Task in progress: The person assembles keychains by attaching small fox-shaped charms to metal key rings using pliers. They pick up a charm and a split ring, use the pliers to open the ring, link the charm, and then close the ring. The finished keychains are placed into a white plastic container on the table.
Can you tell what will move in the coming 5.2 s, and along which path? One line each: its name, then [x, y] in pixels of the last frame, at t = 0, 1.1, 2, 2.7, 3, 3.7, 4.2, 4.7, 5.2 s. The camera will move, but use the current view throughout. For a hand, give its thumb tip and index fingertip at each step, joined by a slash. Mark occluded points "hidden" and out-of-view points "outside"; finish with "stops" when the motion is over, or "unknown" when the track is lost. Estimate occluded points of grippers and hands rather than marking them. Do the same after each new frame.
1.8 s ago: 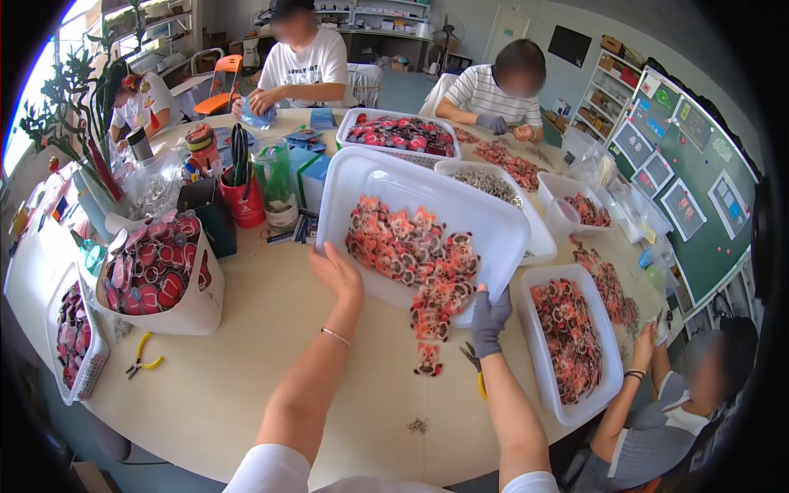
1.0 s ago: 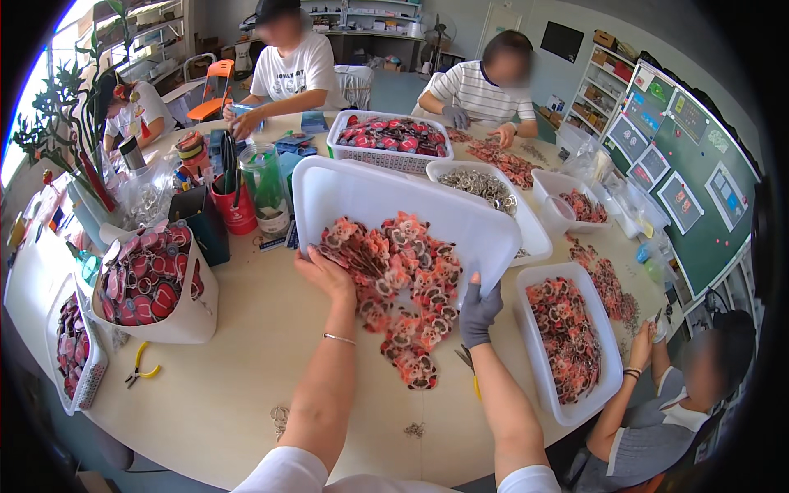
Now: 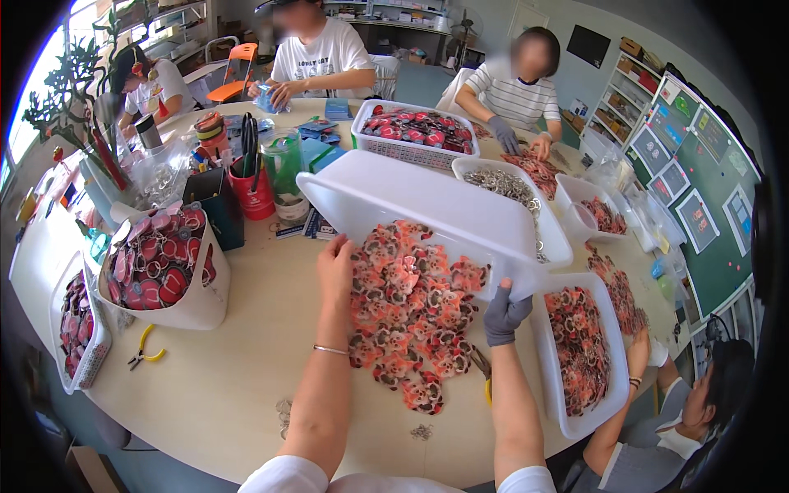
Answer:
white plastic tub: [422, 216] [455, 203] [195, 423] [167, 395] [167, 400] stops
left hand: [350, 239]/[346, 233] [396, 253]/[394, 239] [100, 394]/[109, 373] [88, 374]/[92, 355] [110, 392]/[99, 360] [94, 395]/[85, 382] [333, 418]/[323, 383] [416, 416]/[436, 382] [435, 373]/[452, 346]
right hand: [507, 277]/[508, 271] [534, 273]/[546, 261] [318, 422]/[298, 399] [244, 414]/[241, 382] [232, 424]/[235, 401] [386, 459]/[377, 454] [464, 438]/[461, 432] [480, 389]/[499, 372] [486, 387]/[499, 381]

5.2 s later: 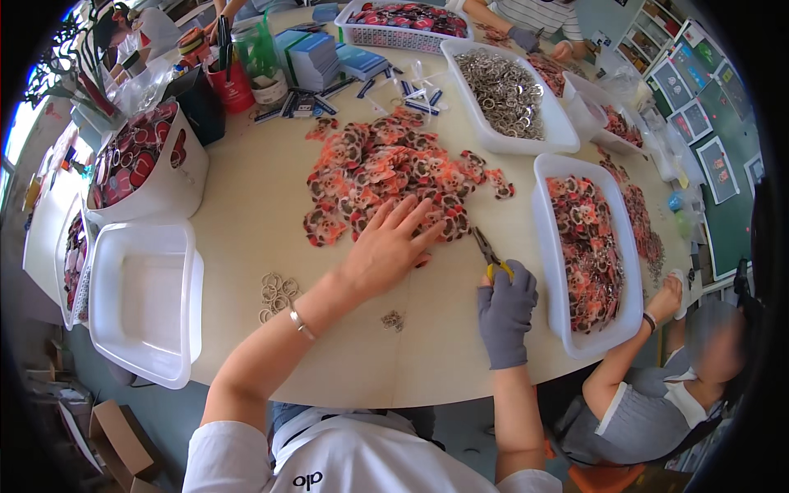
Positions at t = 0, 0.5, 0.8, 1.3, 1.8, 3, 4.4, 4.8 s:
yellow-handled pliers: [493, 260] [487, 280] [492, 280] [506, 286] stops
fox charm: hidden hidden hidden hidden [439, 231] [269, 278] [318, 329] [316, 332]
left hand: [421, 255]/[440, 222] [294, 296]/[294, 277] [300, 296]/[303, 288] [323, 296]/[326, 288] [349, 299]/[352, 277] [264, 274]/[277, 262] [328, 319]/[338, 328] [325, 326]/[334, 334]
right hand: [483, 283]/[497, 276] [478, 299]/[494, 300] [489, 297]/[500, 298] [436, 269]/[447, 252] [434, 234]/[439, 233] [383, 284]/[379, 270] [346, 303]/[348, 302] [350, 340]/[331, 328]

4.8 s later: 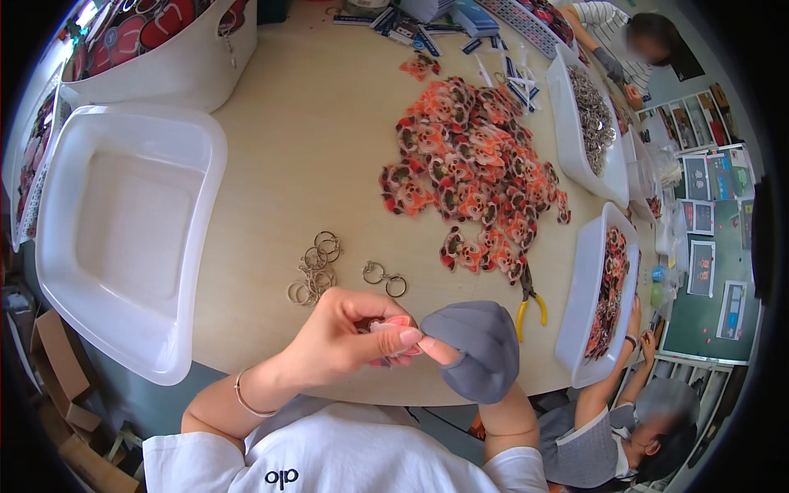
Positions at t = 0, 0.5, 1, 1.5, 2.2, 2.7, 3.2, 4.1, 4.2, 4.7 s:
yellow-handled pliers: [530, 298] [530, 298] [530, 298] [530, 298] [530, 298] hidden hidden [533, 297] [531, 296] [487, 362]
fox charm: [392, 338] [409, 355] [386, 362] [353, 314] [355, 319] [365, 332] [360, 330] [381, 352] [380, 355] [394, 362]
metal key ring with chain: [396, 286] [396, 286] [396, 286] [398, 283] [410, 308] [410, 320] [408, 327] [399, 343] [399, 345] hidden
small metal jump ring: [423, 325] [424, 348] [405, 357] [368, 312] [384, 313] [393, 328] [390, 328] [407, 347] [407, 348] [418, 360]
left hand: [413, 336]/[413, 342] [417, 354]/[417, 341] [394, 356]/[400, 351] [359, 317]/[360, 310] [371, 321]/[373, 317] [377, 335]/[381, 330] [376, 333]/[377, 329] [383, 337]/[393, 336] [384, 339]/[394, 338] [409, 359]/[414, 352]
right hand: [424, 348]/[422, 340] [430, 348]/[439, 342] [410, 356]/[419, 353] [397, 288]/[409, 275] [423, 291]/[419, 301] [424, 302]/[417, 309] [424, 311]/[415, 316] [519, 312]/[532, 312] [522, 310]/[533, 312] [480, 382]/[490, 368]

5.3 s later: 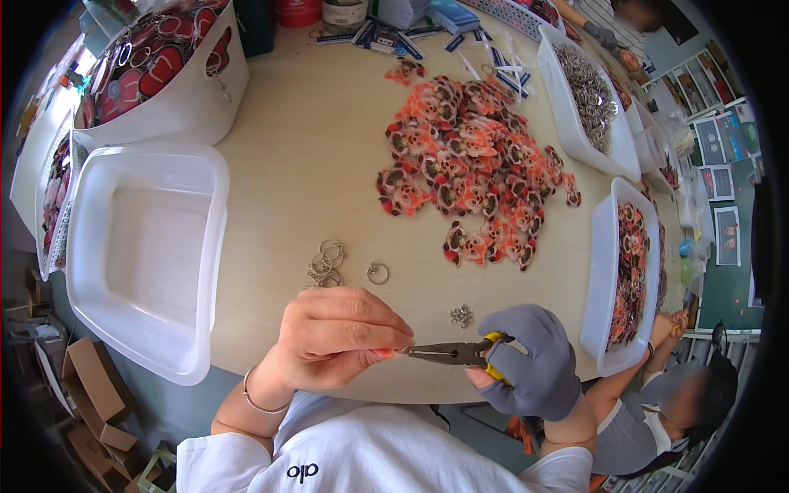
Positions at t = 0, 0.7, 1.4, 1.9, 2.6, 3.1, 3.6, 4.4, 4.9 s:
yellow-handled pliers: [473, 354] [459, 368] [453, 389] [445, 393] [432, 383] [446, 386] [446, 389] [446, 367] [439, 367]
fox charm: [383, 352] [369, 369] [360, 392] [354, 397] [342, 382] [352, 390] [355, 391] [364, 367] [360, 359]
small metal jump ring: [406, 351] [393, 365] [387, 391] [380, 393] [376, 379] [381, 381] [384, 384] [380, 376] [393, 379]
left hand: [402, 350]/[406, 340] [385, 357]/[388, 350] [382, 387]/[385, 369] [374, 394]/[378, 374] [361, 380]/[369, 359] [372, 381]/[373, 365] stops
right hand: [465, 370]/[492, 359] [448, 390]/[481, 378] [444, 409]/[479, 396] [441, 409]/[472, 403] [418, 400]/[446, 393] [436, 408]/[465, 400] [438, 408]/[465, 398] [436, 382]/[469, 376] [428, 378]/[462, 369]

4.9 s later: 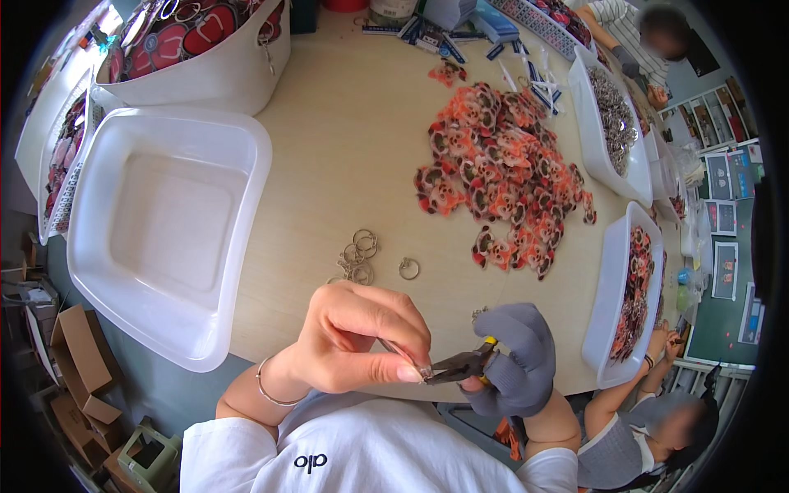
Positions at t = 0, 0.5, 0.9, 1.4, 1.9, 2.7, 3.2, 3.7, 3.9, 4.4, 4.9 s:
yellow-handled pliers: [473, 364] [566, 288] [572, 279] [581, 282] [499, 286] [482, 275] [499, 261] [517, 260] [505, 260] [476, 256] [466, 253]
fox charm: [399, 352] [177, 215] [177, 189] [168, 217] stops
fox charm: hidden hidden hidden [495, 249] [485, 244] [401, 257] [401, 265] [405, 266] [407, 269] [414, 284] [416, 289]
metal key ring with chain: hidden [199, 249] [200, 217] [187, 197] stops
small metal jump ring: hidden hidden hidden hidden hidden hidden hidden [490, 278] [482, 280] [451, 285] [447, 285]
left hand: [420, 378]/[421, 364] [174, 228]/[175, 215] [171, 187]/[173, 182] [330, 213]/[375, 188] [470, 247]/[477, 220] [414, 256]/[402, 247] [416, 268]/[405, 257] [419, 269]/[406, 259] [421, 272]/[409, 263] [430, 288]/[429, 277] [428, 298]/[429, 290]
right hand: [453, 375]/[486, 368] [561, 309]/[546, 304] [568, 294]/[549, 272] [556, 296]/[550, 287] [489, 309]/[496, 299] [480, 297]/[488, 287] [487, 280]/[496, 279] [504, 279]/[516, 273] [492, 283]/[506, 277] [462, 289]/[468, 281] [457, 285]/[464, 279]

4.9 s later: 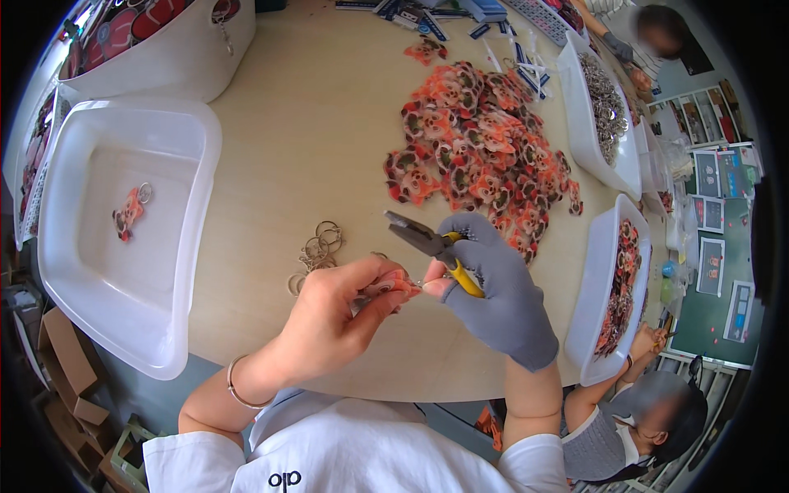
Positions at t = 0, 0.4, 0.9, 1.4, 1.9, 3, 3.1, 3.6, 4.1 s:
yellow-handled pliers: [441, 249] [430, 254] [430, 254] [457, 242] [441, 248] [407, 238] [419, 241] [479, 238] [479, 249]
fox charm: [386, 287] [386, 296] [387, 297] [385, 293] [385, 305] [330, 281] [339, 283] [382, 310] [381, 311]
metal key ring with chain: [378, 256] [378, 256] [378, 256] [378, 256] [378, 256] [395, 250] [400, 267] [417, 299] [409, 314]
small metal jump ring: [420, 283] [416, 289] [417, 294] [419, 295] [412, 301] [358, 271] [366, 276] [408, 306] [408, 307]
left hand: [399, 298]/[399, 289] [407, 305]/[398, 293] [409, 303]/[398, 294] [411, 306]/[398, 299] [404, 306]/[395, 303] [345, 280]/[342, 275] [352, 287]/[350, 281] [392, 318]/[391, 310] [390, 319]/[388, 313]
right hand: [431, 284]/[438, 277] [423, 287]/[434, 278] [422, 296]/[430, 283] [425, 289]/[427, 285] [423, 294]/[428, 286] [402, 267]/[410, 264] [410, 273]/[418, 278] [458, 298]/[431, 305] [459, 314]/[431, 324]

